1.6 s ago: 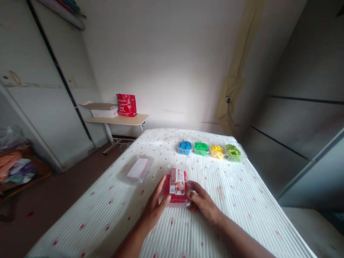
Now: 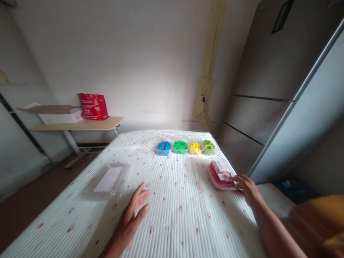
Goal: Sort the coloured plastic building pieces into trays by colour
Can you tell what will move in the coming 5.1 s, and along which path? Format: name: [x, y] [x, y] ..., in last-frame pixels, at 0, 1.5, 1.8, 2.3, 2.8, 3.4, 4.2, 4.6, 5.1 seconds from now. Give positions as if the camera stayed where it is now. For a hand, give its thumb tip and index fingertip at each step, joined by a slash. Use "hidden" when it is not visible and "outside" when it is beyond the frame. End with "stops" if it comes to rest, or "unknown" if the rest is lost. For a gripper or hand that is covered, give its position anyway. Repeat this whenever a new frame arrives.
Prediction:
tray of blue pieces: [164, 148] [164, 148] [164, 148] [164, 148] [163, 161] [159, 186] stops
clear lid with red and white label: [109, 180] [109, 180] [109, 180] [109, 180] [112, 177] [112, 171] [149, 178] [160, 180] [161, 179]
left hand: [144, 203]/[141, 186] [144, 201]/[142, 185] [144, 199]/[143, 185] [124, 187]/[110, 177] [117, 189]/[108, 179] [111, 178]/[110, 169] [136, 181]/[141, 186] [148, 181]/[142, 191] [149, 166]/[148, 168]
right hand: [234, 177]/[233, 179] [241, 180]/[242, 180] [215, 170]/[215, 165] [163, 166]/[158, 160] unknown

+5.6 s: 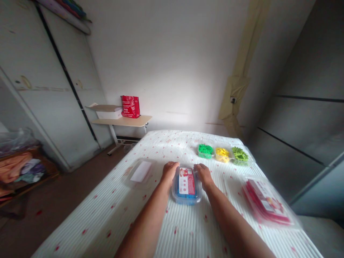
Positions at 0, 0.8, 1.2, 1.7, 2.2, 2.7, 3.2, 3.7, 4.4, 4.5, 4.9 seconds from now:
tray of blue pieces: [187, 188] [187, 188] [186, 188] [203, 192] [230, 200] stops
tray of green pieces: [205, 150] [205, 150] [205, 150] [205, 150] [205, 150] [205, 150] [205, 150] [202, 149] [167, 149] stops
tray of yellow pieces: [222, 154] [222, 154] [222, 154] [222, 154] [222, 154] [222, 154] [222, 154] [222, 154] [182, 153] stops
tray of lime-green pieces: [240, 156] [240, 156] [240, 156] [240, 156] [240, 156] [240, 156] [240, 156] [240, 156] [197, 153] stops
clear lid with red and white label: [187, 181] [187, 182] [186, 182] [205, 186] [231, 193] stops
left hand: [178, 164]/[178, 167] [180, 164]/[178, 165] [178, 163]/[177, 167] [198, 190]/[196, 178] [227, 199]/[223, 186] unknown
right hand: [195, 165]/[195, 169] [195, 167]/[195, 170] [194, 167]/[193, 168] [213, 174]/[209, 170] [234, 174]/[232, 174] [251, 171]/[249, 170] [254, 158]/[253, 153] [244, 161]/[245, 155] [205, 156]/[207, 153] [212, 158]/[213, 156] [236, 177]/[234, 177]

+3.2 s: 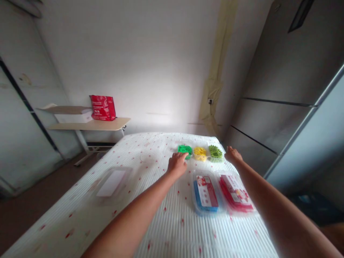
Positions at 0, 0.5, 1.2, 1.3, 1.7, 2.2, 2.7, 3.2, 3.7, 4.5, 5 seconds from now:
tray of blue pieces: [206, 196] [206, 196] [206, 196] [206, 196] [206, 196] [206, 158] [220, 160] [222, 167] [224, 171] [221, 175] [221, 175]
tray of green pieces: [185, 150] [181, 150] [144, 154] stops
tray of yellow pieces: [200, 153] [200, 153] [161, 156] stops
tray of lime-green pieces: [215, 153] [215, 153] [176, 155] stops
clear lid with red and white label: [206, 191] [206, 191] [206, 191] [206, 191] [206, 191] [208, 155] [221, 157] [223, 163] [225, 167] [225, 171] [225, 171]
left hand: [184, 163]/[188, 155] [188, 158]/[191, 156] [150, 164]/[155, 160] [149, 164]/[154, 160] [152, 161]/[156, 157] [163, 167]/[166, 166] [163, 173]/[166, 172] [189, 194]/[192, 190] [234, 238]/[239, 222] [154, 175]/[158, 172] [137, 163]/[140, 163]
right hand: [226, 155]/[226, 150] [219, 158]/[220, 152] [184, 157]/[186, 154] [189, 159]/[191, 157] [211, 175]/[209, 175] [210, 146]/[212, 147] [223, 149]/[222, 150] [223, 154]/[219, 154] [224, 158]/[221, 158] [187, 133]/[185, 132] [163, 173]/[161, 174]

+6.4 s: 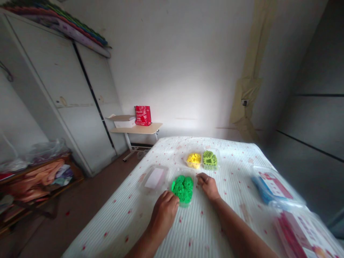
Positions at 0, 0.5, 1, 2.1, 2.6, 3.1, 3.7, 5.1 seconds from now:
tray of green pieces: [183, 189] [183, 190] [192, 197] [194, 201] stops
clear lid with red and white barcode label: [154, 178] [154, 178] [154, 178] [154, 178] [158, 175] [159, 166] [189, 174] [191, 194]
left hand: [175, 202]/[177, 208] [178, 204]/[182, 207] [190, 217]/[194, 216] [161, 188]/[157, 178] [163, 185]/[161, 177] [156, 177]/[155, 165] [182, 189]/[179, 181] [185, 181]/[185, 180]
right hand: [198, 177]/[196, 179] [197, 180]/[196, 183] [202, 183]/[201, 177] [204, 184]/[203, 181] [204, 183]/[202, 181] [206, 179]/[204, 182] [208, 173]/[208, 164] [204, 188]/[206, 189]

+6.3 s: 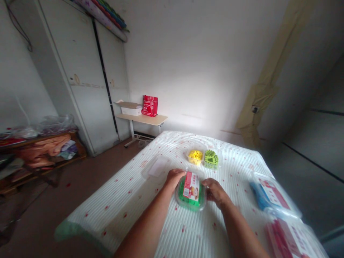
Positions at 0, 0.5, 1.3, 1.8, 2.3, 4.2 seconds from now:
tray of green pieces: [190, 193] [191, 193] [190, 193] [190, 193] [190, 193] [257, 169]
clear lid with red and white barcode label: [191, 186] [191, 187] [191, 187] [190, 186] [191, 187] [258, 165]
left hand: [186, 173]/[186, 174] [187, 169]/[186, 173] [188, 168]/[186, 170] [188, 167]/[187, 170] [184, 183]/[181, 183] [182, 180]/[181, 185]
right hand: [204, 182]/[204, 184] [202, 170]/[203, 176] [200, 171]/[202, 175] [200, 171]/[201, 175] [200, 184]/[204, 188] unknown

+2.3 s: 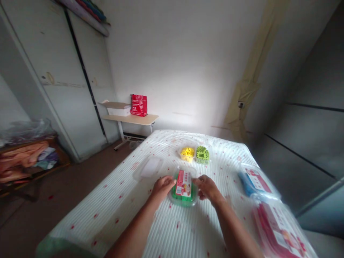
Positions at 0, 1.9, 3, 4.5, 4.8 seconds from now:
tray of green pieces: [183, 190] [243, 160] stops
tray of yellow pieces: [187, 154] [187, 154] [185, 163] [185, 188] [185, 188]
clear lid with red and white barcode label: [184, 183] [245, 156] stops
plain clear lid: [149, 168] [149, 168] [150, 169] [184, 176] [185, 183]
left hand: [177, 180]/[174, 181] [174, 179]/[174, 183] [156, 179]/[146, 169] [172, 174]/[172, 184] [174, 183]/[167, 191]

